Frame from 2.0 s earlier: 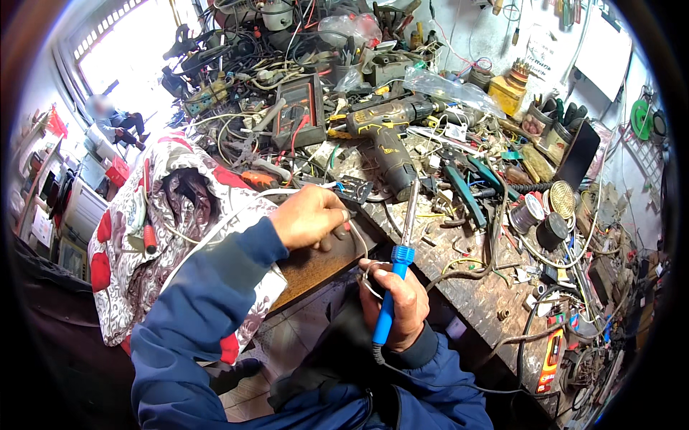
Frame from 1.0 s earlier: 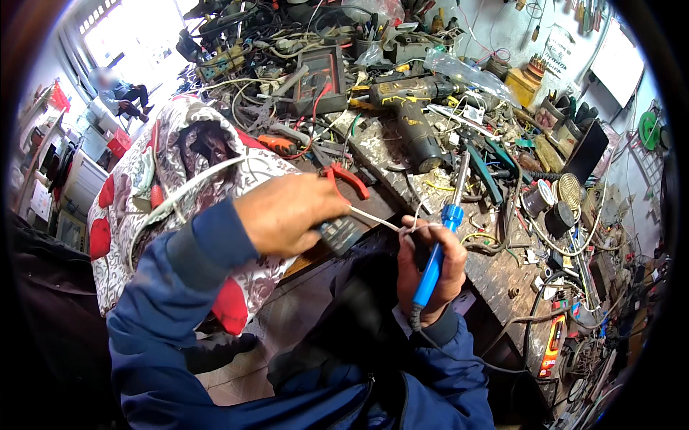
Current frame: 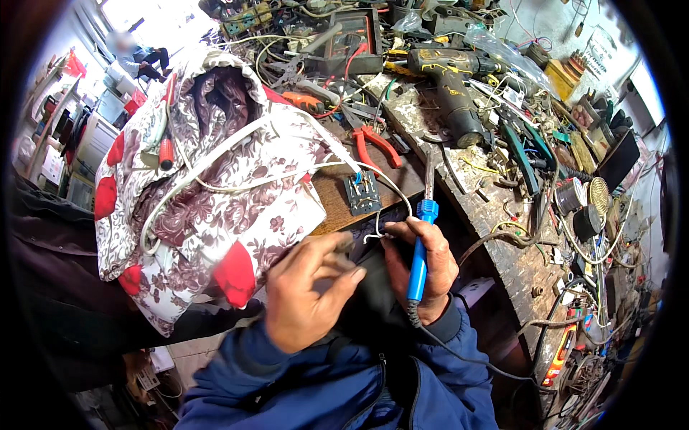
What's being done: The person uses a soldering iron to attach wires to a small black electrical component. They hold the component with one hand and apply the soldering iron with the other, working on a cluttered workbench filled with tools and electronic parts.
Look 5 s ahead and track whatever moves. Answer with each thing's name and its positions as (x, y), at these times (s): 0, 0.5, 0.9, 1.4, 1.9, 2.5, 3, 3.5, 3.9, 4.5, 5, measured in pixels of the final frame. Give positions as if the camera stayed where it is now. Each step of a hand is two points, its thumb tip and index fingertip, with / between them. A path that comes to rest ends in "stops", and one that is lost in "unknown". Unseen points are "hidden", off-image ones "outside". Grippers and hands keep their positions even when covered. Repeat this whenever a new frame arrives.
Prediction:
blue soldering iron: (427, 213) (440, 201) (469, 189) (462, 187) (459, 263) (421, 242) (424, 194) (382, 177) (427, 200) (429, 236) (430, 241)
small black electrical switch: (362, 193) (362, 193) (361, 185) (379, 192) (377, 199) (374, 197) (374, 197) (348, 186) (360, 189) stops
thin white cord with stripped wire ends: (282, 177) (285, 175) (279, 174) (275, 173) (281, 186) (286, 207) (286, 206) (278, 194) (279, 195) (282, 193) (273, 193)
left hand: (350, 269)/(344, 236) (387, 234)/(386, 212) (382, 218)/(369, 172) (391, 205)/(363, 161) (372, 215)/(366, 192) (372, 270)/(379, 257) (332, 261)/(328, 252) (351, 264)/(340, 258) (341, 234)/(340, 217) (352, 228)/(355, 213) (345, 213)/(344, 202)
right hand: (389, 238)/(412, 218) (401, 229)/(421, 210) (416, 219)/(455, 196) (413, 215)/(451, 192) (387, 299)/(435, 281) (374, 282)/(400, 258) (397, 225)/(400, 207) (365, 212)/(361, 193) (395, 223)/(402, 212) (396, 260)/(408, 250) (395, 268)/(411, 254)

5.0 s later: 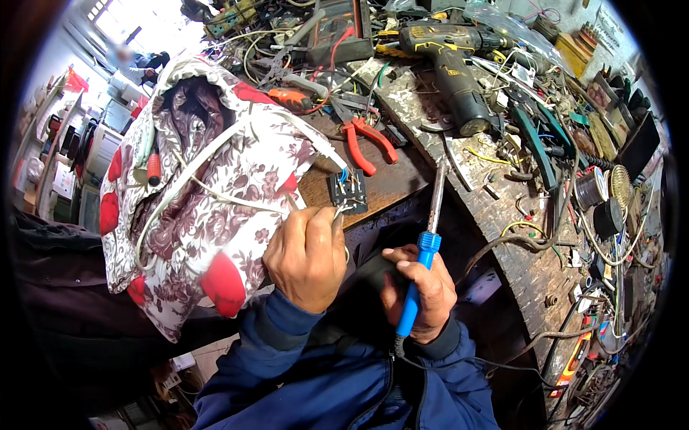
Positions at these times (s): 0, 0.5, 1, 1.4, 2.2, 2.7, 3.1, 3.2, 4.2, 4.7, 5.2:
blue soldering iron: (428, 245) (429, 248) (435, 263) (439, 260) (429, 273) (444, 264) (444, 261) (443, 261) (436, 260) stops
left hand: (333, 218)/(330, 208) (341, 219)/(341, 210) (342, 223)/(344, 212) (342, 225)/(343, 215) (343, 224)/(342, 215) (349, 227)/(348, 217) stops
right hand: (392, 274)/(405, 263) (389, 272)/(403, 263) (419, 331)/(441, 269) (437, 318)/(447, 262) (435, 311)/(437, 271) (469, 277)/(454, 253) (468, 272)/(455, 251) (466, 271)/(454, 251) (459, 273)/(448, 247) stops

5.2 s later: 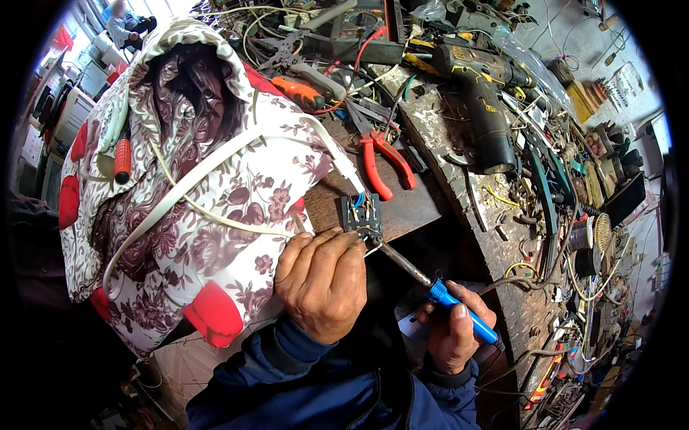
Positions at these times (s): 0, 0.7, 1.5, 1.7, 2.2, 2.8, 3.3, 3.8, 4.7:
blue soldering iron: (438, 291) (438, 292) (441, 294) (442, 294) (436, 297) (433, 302) stops
right hand: (461, 309)/(451, 281) (461, 310)/(451, 281) (461, 311)/(452, 281) (461, 311)/(453, 282) (453, 320)/(448, 285) (436, 328)/(439, 298) (435, 331)/(438, 300) (432, 327)/(439, 295) (434, 325)/(441, 292)

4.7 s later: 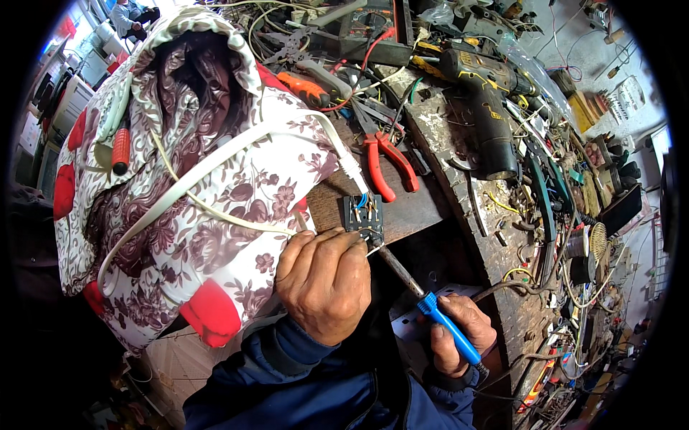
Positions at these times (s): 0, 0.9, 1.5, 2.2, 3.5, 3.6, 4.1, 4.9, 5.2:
blue soldering iron: (428, 305) (428, 305) (428, 305) (429, 305) (429, 305) (435, 305) (469, 304) (528, 315) (535, 320)
thin white cord with stripped wire ends: (235, 221) (236, 222) (235, 222) (235, 222) (234, 222) (235, 222) (232, 223) (222, 232) (222, 234)
right hand: (432, 328)/(440, 295) (433, 328)/(440, 294) (432, 327)/(440, 295) (432, 327)/(440, 294) (432, 327)/(440, 294) (435, 325)/(447, 292) (465, 333)/(475, 300) (508, 355)/(513, 322) (512, 355)/(506, 325)

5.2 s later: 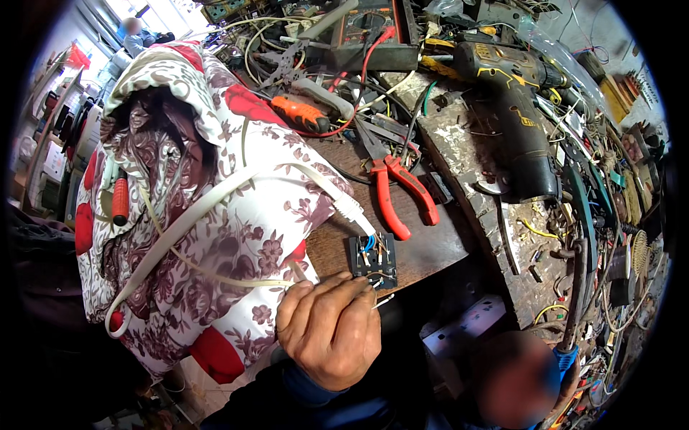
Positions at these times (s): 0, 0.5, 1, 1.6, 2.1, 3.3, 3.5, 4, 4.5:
blue soldering iron: (565, 357) (562, 360) (554, 342) (549, 339) (546, 339) (454, 345) (435, 309) (441, 283) (438, 251)
small black electrical switch: (374, 260) (374, 260) (374, 260) (374, 260) (374, 260) (374, 260) (374, 260) (394, 275) (394, 254)
thin white cord with stripped wire ends: (224, 279) (222, 281) (221, 264) (230, 262) (213, 262) (209, 277) (211, 276) (229, 281) (281, 401)
left hand: (360, 297)/(365, 293) (361, 303)/(365, 293) (364, 291)/(363, 282) (350, 300)/(348, 276) (340, 302)/(338, 287) (343, 306)/(344, 305) (343, 302)/(341, 300) (343, 322)/(341, 309) (257, 371)/(226, 372)
right hand: (536, 394)/(535, 362) (534, 410)/(581, 366) (540, 389)/(571, 333) (537, 377)/(566, 328) (533, 378)/(562, 328) (421, 369)/(454, 356) (400, 325)/(407, 330) (399, 302)/(407, 303) (403, 284)/(406, 273)

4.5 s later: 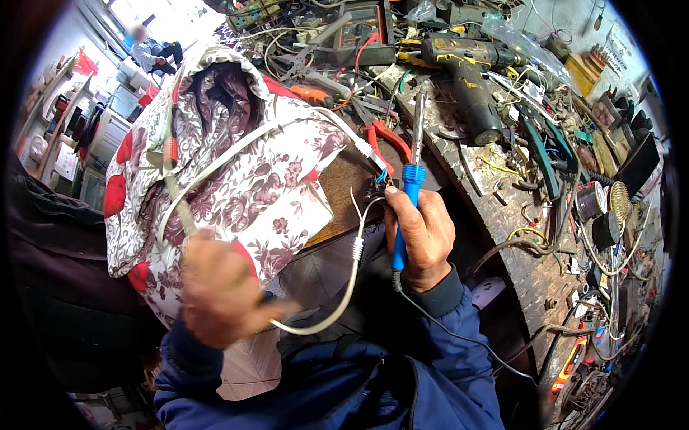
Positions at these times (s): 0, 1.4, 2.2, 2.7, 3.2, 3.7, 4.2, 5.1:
blue soldering iron: (413, 177) (434, 247) (433, 260) (412, 225) (395, 222) (389, 213) (397, 198) (398, 197)
small black electrical switch: (382, 185) (366, 198) (366, 198) (366, 198) (366, 198) (358, 203) (363, 195) (362, 195)
thin white cord with stripped wire ends: (291, 329) (217, 272) stops
left hand: (271, 300)/(245, 296) (355, 231)/(352, 221) (352, 235)/(357, 217) (353, 234)/(355, 219) (348, 240)/(348, 225) (345, 244)/(348, 226) (347, 236)/(349, 217) (343, 236)/(346, 219)
right hand: (391, 211)/(389, 188) (395, 273)/(410, 257) (399, 284)/(411, 269) (386, 256)/(390, 233) (372, 260)/(373, 231) (370, 240)/(367, 219) (374, 229)/(376, 203) (372, 231)/(377, 203)

